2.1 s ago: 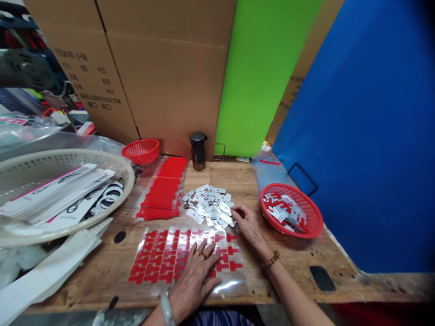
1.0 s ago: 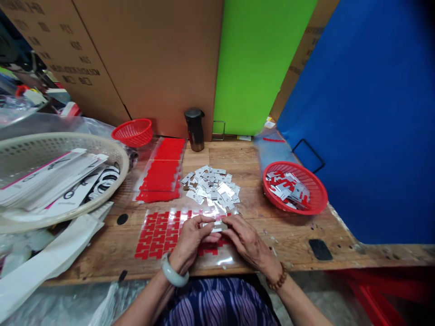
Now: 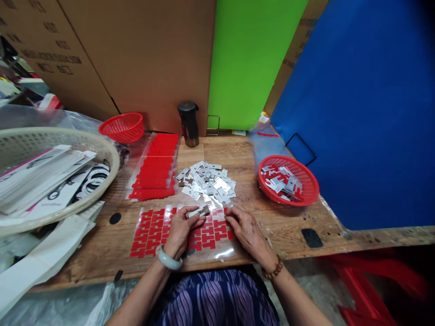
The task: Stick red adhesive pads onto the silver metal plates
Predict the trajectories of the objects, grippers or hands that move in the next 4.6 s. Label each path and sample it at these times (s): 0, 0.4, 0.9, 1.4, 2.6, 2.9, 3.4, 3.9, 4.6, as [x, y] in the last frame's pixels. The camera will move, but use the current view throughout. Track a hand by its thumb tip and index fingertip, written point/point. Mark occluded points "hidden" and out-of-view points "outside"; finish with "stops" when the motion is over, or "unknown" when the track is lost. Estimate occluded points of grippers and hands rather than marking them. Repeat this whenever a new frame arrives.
silver metal plate: [198, 212] [206, 217] [209, 217] [210, 217] [217, 221] [214, 228] stops
red adhesive pad: hidden [225, 216] [230, 219] [229, 222] [232, 225] [223, 228] stops
left hand: [203, 213]/[199, 208] [209, 218]/[204, 214] [213, 218]/[207, 214] [214, 218]/[209, 214] [217, 222]/[215, 216] [216, 229]/[212, 222] [218, 231]/[215, 224] stops
right hand: [231, 217]/[226, 220] [230, 219]/[227, 220] [235, 226]/[231, 226] [234, 230]/[228, 225] [236, 230]/[239, 232] [229, 227]/[231, 229] [228, 230]/[227, 232] stops

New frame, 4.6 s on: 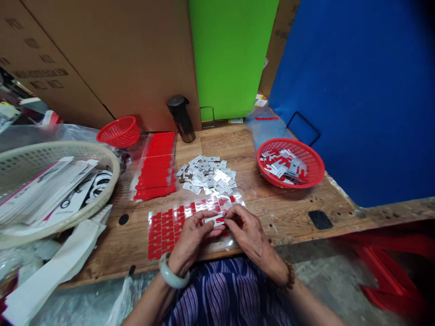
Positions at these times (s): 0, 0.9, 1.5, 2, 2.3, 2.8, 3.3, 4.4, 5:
silver metal plate: [215, 220] [213, 218] [215, 220] [216, 219] [215, 220] [210, 221] [204, 224] [204, 225] [211, 226]
red adhesive pad: [220, 219] [220, 219] [222, 219] [223, 220] [221, 220] [215, 220] [209, 224] [212, 224] [217, 228]
right hand: [230, 220]/[227, 223] [226, 221]/[225, 225] [230, 217]/[227, 220] [231, 216]/[227, 219] [229, 217]/[226, 220] [225, 219]/[221, 218] [228, 210]/[223, 210] [218, 217]/[219, 226] [220, 224]/[222, 228]

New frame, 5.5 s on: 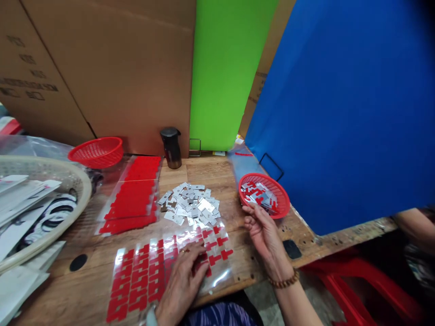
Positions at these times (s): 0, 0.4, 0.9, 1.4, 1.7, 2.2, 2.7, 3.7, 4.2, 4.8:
silver metal plate: hidden [211, 218] [207, 216] [208, 215] [211, 225] [199, 244] [198, 253] [186, 245] [184, 235] [184, 234]
left hand: [204, 264]/[207, 251] [205, 276]/[213, 265] [205, 276]/[212, 264] [206, 279]/[214, 266] [207, 271]/[212, 259] [199, 249]/[196, 249] [198, 249]/[196, 251] [186, 244]/[183, 244] [187, 235]/[183, 232] [187, 235]/[184, 232]
right hand: [251, 210]/[251, 208] [215, 222]/[213, 220] [214, 220]/[211, 218] [214, 217]/[215, 219] [218, 224]/[215, 228] [210, 246]/[204, 240] [207, 258]/[202, 250] [211, 234]/[206, 234] [207, 232]/[204, 235] [206, 231]/[203, 235]

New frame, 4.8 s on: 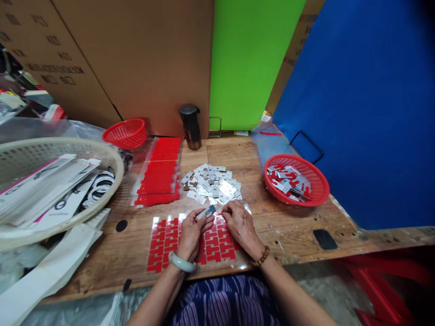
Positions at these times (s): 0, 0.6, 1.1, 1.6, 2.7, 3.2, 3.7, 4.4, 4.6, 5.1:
silver metal plate: [206, 213] [206, 212] [206, 212] [207, 213] [219, 233] [221, 233] [222, 232] [221, 233] [221, 232] [218, 228]
red adhesive pad: [222, 215] [221, 215] [221, 216] [222, 222] [228, 232] [227, 233] [228, 232] [228, 232] [227, 231] [226, 228]
left hand: [209, 214]/[206, 210] [209, 214]/[206, 211] [208, 214]/[206, 210] [208, 216]/[206, 209] [221, 232]/[221, 225] [223, 232]/[223, 225] [225, 232]/[224, 225] [230, 234]/[224, 225] [230, 234]/[222, 225] [226, 231]/[219, 222]
right hand: [227, 212]/[225, 215] [226, 217]/[223, 210] [228, 216]/[225, 220] [228, 221]/[229, 225] [236, 232]/[237, 236] [235, 232]/[236, 237] [237, 231]/[237, 237] [237, 232]/[236, 237] [236, 232]/[234, 237] [235, 231]/[231, 235]

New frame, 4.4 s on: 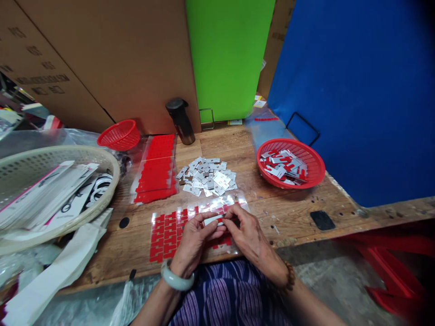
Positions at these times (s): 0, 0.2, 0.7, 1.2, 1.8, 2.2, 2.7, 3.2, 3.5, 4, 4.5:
silver metal plate: [213, 221] [213, 220] [210, 217] [210, 218] [210, 220] [210, 220] [207, 225] [203, 228] [202, 230] [213, 232] hidden
red adhesive pad: [220, 220] [220, 219] [218, 216] [216, 218] [217, 219] [217, 219] [213, 224] [209, 228] [209, 228] [219, 232] hidden
left hand: [221, 222]/[217, 214] [221, 221]/[216, 214] [218, 219]/[213, 212] [217, 222]/[212, 213] [219, 221]/[212, 214] [218, 220]/[213, 213] [214, 227]/[209, 219] [209, 230]/[207, 220] [210, 230]/[208, 221] [216, 227]/[215, 220] [223, 235]/[228, 224]
right hand: [229, 219]/[227, 224] [228, 219]/[225, 224] [226, 219]/[222, 223] [227, 216]/[224, 208] [227, 216]/[224, 211] [226, 216]/[223, 213] [232, 216]/[229, 218] [211, 228]/[212, 225] [211, 224]/[214, 226] [221, 226]/[226, 230] [241, 191]/[241, 190]

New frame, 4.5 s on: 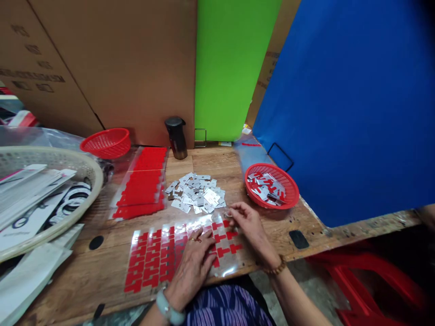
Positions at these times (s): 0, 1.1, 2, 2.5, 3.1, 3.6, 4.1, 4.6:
clear sheet of red adhesive pads: [184, 254] [184, 254] [184, 254] [184, 254] [192, 250] stops
silver metal plate: hidden [202, 225] [207, 239] [200, 233] [204, 235] stops
red adhesive pad: hidden hidden hidden [220, 258] [218, 261] [218, 260] [218, 261] [224, 266]
left hand: [212, 255]/[218, 243] [202, 223]/[203, 224] [207, 238]/[205, 233] [201, 233]/[195, 233] [206, 235]/[199, 234] stops
right hand: [233, 209]/[231, 208] [219, 226]/[211, 228] [221, 243]/[215, 238] [234, 241]/[230, 244] [225, 260]/[222, 261] [224, 262]/[219, 254] [225, 260]/[222, 265] [231, 264]/[233, 267]

